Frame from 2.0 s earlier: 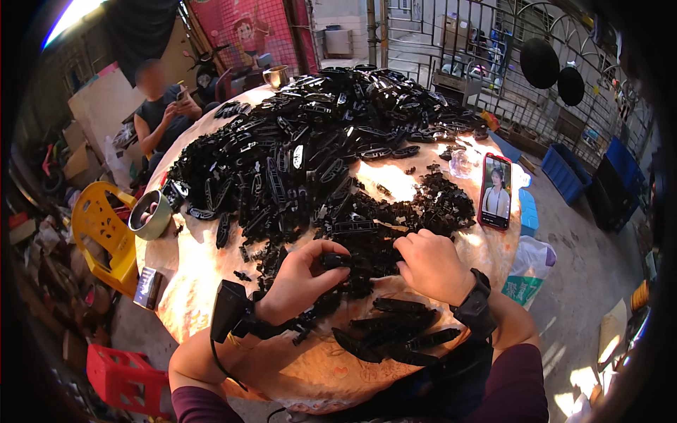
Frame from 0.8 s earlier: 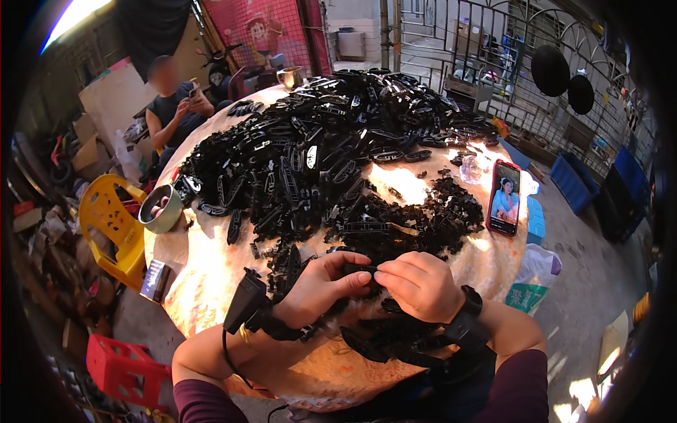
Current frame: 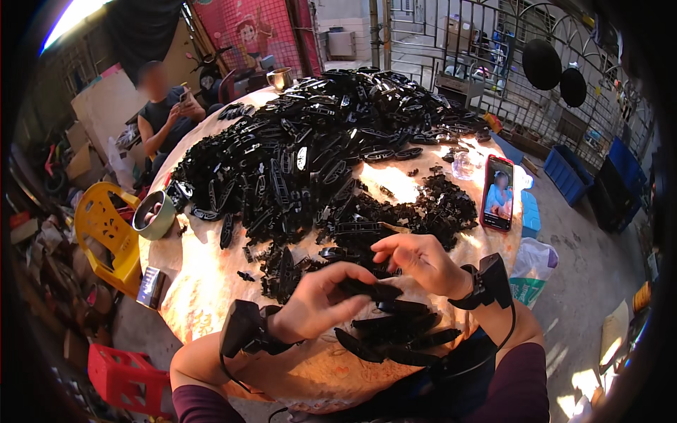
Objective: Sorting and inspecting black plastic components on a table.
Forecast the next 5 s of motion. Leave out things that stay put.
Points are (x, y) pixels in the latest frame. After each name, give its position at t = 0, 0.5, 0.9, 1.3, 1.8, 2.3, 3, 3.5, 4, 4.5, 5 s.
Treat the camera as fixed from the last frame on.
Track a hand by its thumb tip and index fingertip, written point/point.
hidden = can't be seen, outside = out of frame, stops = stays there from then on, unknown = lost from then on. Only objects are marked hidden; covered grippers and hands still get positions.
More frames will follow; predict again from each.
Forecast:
long black plastic component: (371, 289) (400, 306) (400, 306) (400, 306) (400, 306) (400, 306) (400, 306) hidden hidden hidden hidden
long black plastic component: hidden hidden hidden (348, 252) (363, 269) (359, 269) (358, 264) (357, 289) (354, 289) (352, 282) (361, 284)
left hand: (366, 300)/(371, 274) (342, 232)/(346, 214) (316, 229)/(326, 209) (345, 261)/(350, 236) (361, 280)/(365, 259) (361, 277)/(364, 257) (361, 273)/(363, 251) (359, 268)/(361, 272) (357, 267)/(366, 282) (359, 291)/(362, 275) (358, 306)/(365, 267)
right hand: (388, 256)/(377, 251) (385, 278)/(385, 265) (389, 274)/(385, 261) (380, 262)/(384, 249) (374, 269)/(380, 259) (379, 270)/(381, 262) (380, 275)/(384, 267) (376, 293)/(371, 280) (377, 291)/(374, 278) (378, 287)/(374, 275) (375, 292)/(372, 270)

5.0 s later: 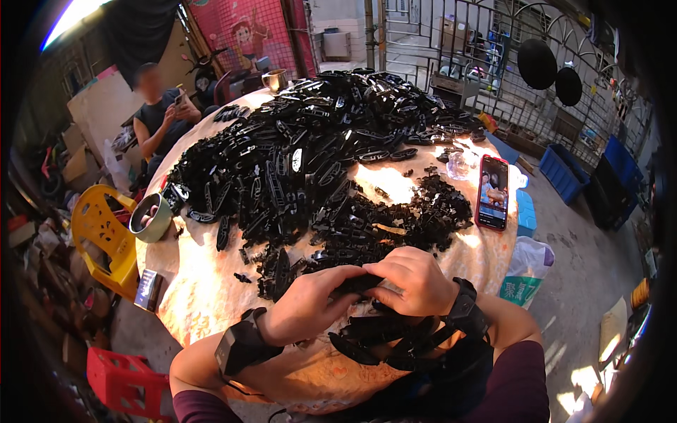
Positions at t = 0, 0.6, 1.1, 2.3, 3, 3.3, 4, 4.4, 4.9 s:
long black plastic component: (358, 284) (366, 311) (372, 324) stops
left hand: (355, 306)/(361, 268) (323, 326)/(304, 263) (339, 264)/(342, 221) (305, 249)/(324, 237) (309, 259)/(320, 245) (312, 260)/(318, 240) (351, 293)/(349, 265) (354, 290)/(350, 268) (361, 293)/(362, 273)
right hand: (371, 292)/(368, 270) (375, 316)/(372, 305) (376, 287)/(372, 279) (370, 300)/(357, 289) (377, 284)/(363, 276) (378, 283)/(365, 272) (374, 278)/(375, 269) (373, 279)/(373, 271) (369, 283)/(366, 276)

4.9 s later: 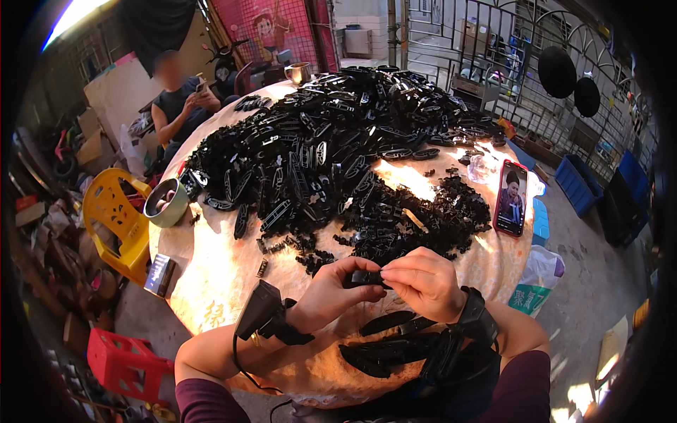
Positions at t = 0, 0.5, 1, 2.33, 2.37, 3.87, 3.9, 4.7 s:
long black plastic component: (367, 278) (370, 273) (364, 280) (385, 301) stops
long black plastic component: hidden hidden hidden hidden hidden (378, 266) (379, 265) (372, 283)
left hand: (378, 290)/(380, 270) (361, 264)/(378, 271) (372, 291)/(376, 274) (368, 229)/(371, 216) (367, 230)/(369, 217) (386, 278)/(387, 263) (385, 275)/(387, 261) (377, 266)/(383, 275)
right hand: (387, 281)/(386, 273) (396, 285)/(387, 279) (394, 290)/(385, 276) (394, 280)/(393, 271) (395, 280)/(395, 271) (398, 274)/(400, 267) (399, 273)/(401, 266) (406, 288)/(392, 279)

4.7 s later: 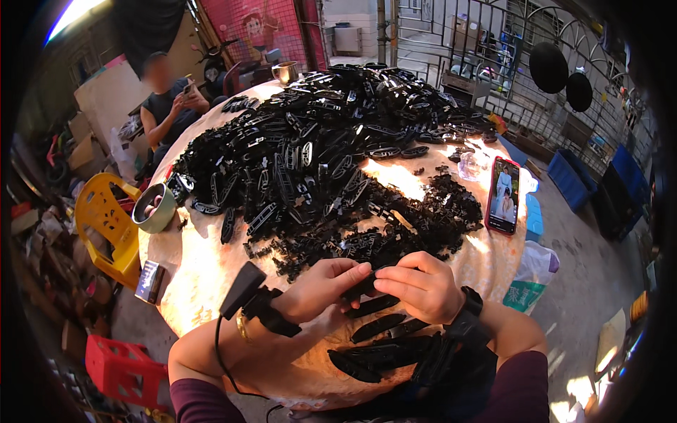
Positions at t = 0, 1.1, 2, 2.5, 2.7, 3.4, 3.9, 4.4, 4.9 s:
heap of black plastic components: (309, 169) (309, 169) (309, 169) (309, 169) (309, 169) (297, 164) (323, 195) (343, 233) (345, 225)
left hand: (366, 268)/(373, 277) (359, 385)/(381, 310) (417, 395)/(433, 384) (401, 307)/(409, 283) (280, 158)/(278, 162) (259, 143)/(243, 146) (295, 145)/(290, 147) (327, 176)/(323, 171) (226, 184)/(206, 185)
right hand: (397, 290)/(381, 282) (404, 366)/(382, 303) (458, 375)/(462, 361) (447, 318)/(453, 305) (422, 259)/(427, 236) (326, 135)/(345, 121) (308, 155)/(321, 141) (348, 199)/(356, 150) (378, 321)/(375, 280)

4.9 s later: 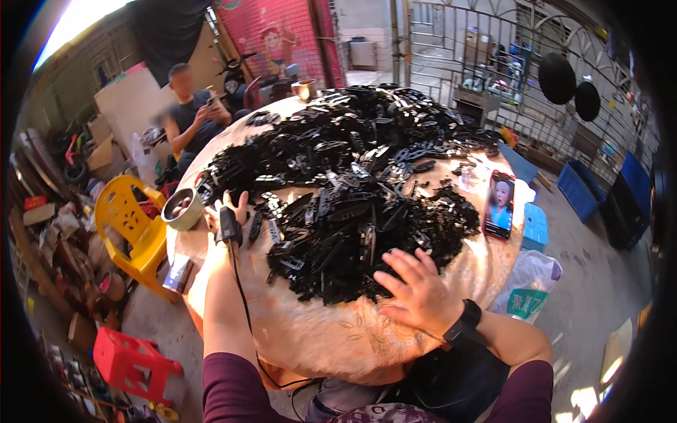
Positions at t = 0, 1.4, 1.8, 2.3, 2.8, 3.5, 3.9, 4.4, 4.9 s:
left hand: (248, 192)/(228, 193) (321, 329)/(298, 280) (371, 292)/(364, 258) (370, 278)/(375, 258) (382, 290)/(396, 263) (345, 257)/(354, 239) (381, 302)/(385, 285) (383, 304)/(386, 290) (379, 308)/(381, 289)
right hand: (381, 312)/(378, 274) (400, 293)/(399, 287) (406, 284)/(410, 281) (409, 289)/(409, 278) (405, 308)/(405, 302) (394, 310)/(388, 302) (409, 288)/(411, 282) (401, 299)/(399, 293) (397, 309)/(395, 290)

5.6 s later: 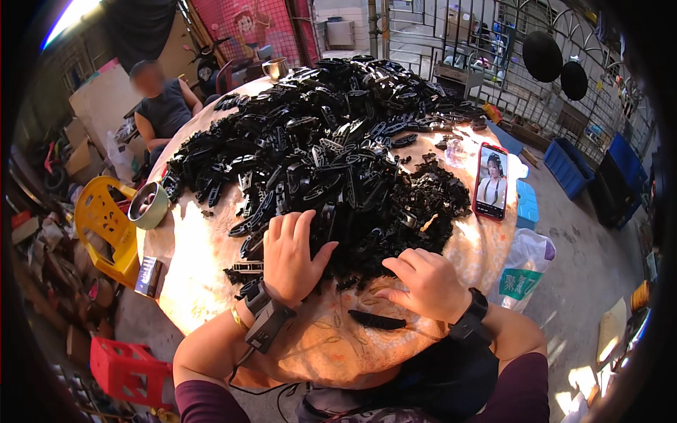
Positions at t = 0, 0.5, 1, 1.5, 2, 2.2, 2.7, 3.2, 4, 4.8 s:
long black plastic component: hidden (368, 283) (361, 292) (364, 281) (361, 288) (358, 302) (361, 290) (385, 306) (373, 313) (373, 313)
long black plastic component: hidden hidden hidden hidden hidden hidden hidden hidden (324, 249) (351, 281)
left hand: (331, 246)/(317, 218) (358, 296)/(363, 276) (365, 302)/(368, 283) (362, 293)/(365, 270) (355, 278)/(364, 274) (362, 287)/(369, 288) (363, 304)/(368, 276) (360, 309)/(354, 266) (322, 265)/(320, 236) (354, 290)/(356, 273)
right hand: (382, 291)/(390, 273) (401, 263)/(400, 251) (379, 293)/(383, 281) (385, 294)/(384, 287) (389, 295)/(380, 292) (386, 312)/(371, 304) (381, 301)/(375, 277) (392, 318)/(390, 300) (395, 264)/(398, 259) (380, 298)/(372, 288)

